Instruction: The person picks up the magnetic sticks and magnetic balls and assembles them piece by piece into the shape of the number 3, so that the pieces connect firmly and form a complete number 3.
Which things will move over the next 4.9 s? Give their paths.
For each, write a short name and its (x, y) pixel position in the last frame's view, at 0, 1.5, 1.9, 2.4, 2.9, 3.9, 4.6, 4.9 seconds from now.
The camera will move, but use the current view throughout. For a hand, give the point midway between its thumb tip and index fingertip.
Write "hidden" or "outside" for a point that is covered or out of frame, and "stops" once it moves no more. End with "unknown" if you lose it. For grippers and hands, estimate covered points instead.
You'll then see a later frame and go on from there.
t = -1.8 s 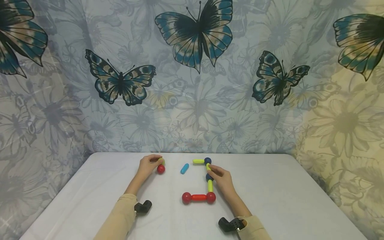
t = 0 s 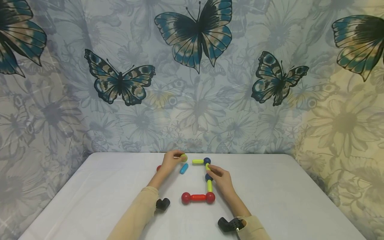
light blue magnetic stick: (184, 169) (184, 169) (184, 169) (184, 169) (184, 171) (184, 165) (192, 169) (196, 172)
left hand: (190, 156) (195, 158) (192, 164) (191, 165) (191, 166) (190, 167) (198, 170) (202, 174)

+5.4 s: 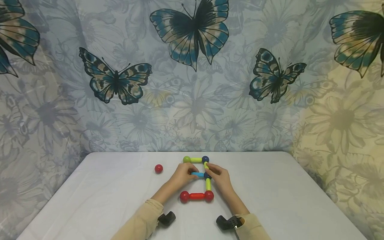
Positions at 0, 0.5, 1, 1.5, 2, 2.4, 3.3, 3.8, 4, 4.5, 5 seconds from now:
red magnetic ball: (158, 169) (158, 169) (158, 169) (158, 169) (158, 168) (161, 166) (178, 171) (185, 173) (187, 174) (187, 175) hidden
left hand: (204, 176) (198, 172) (181, 163) (169, 164) (166, 168) (169, 167) (187, 171) (194, 174) stops

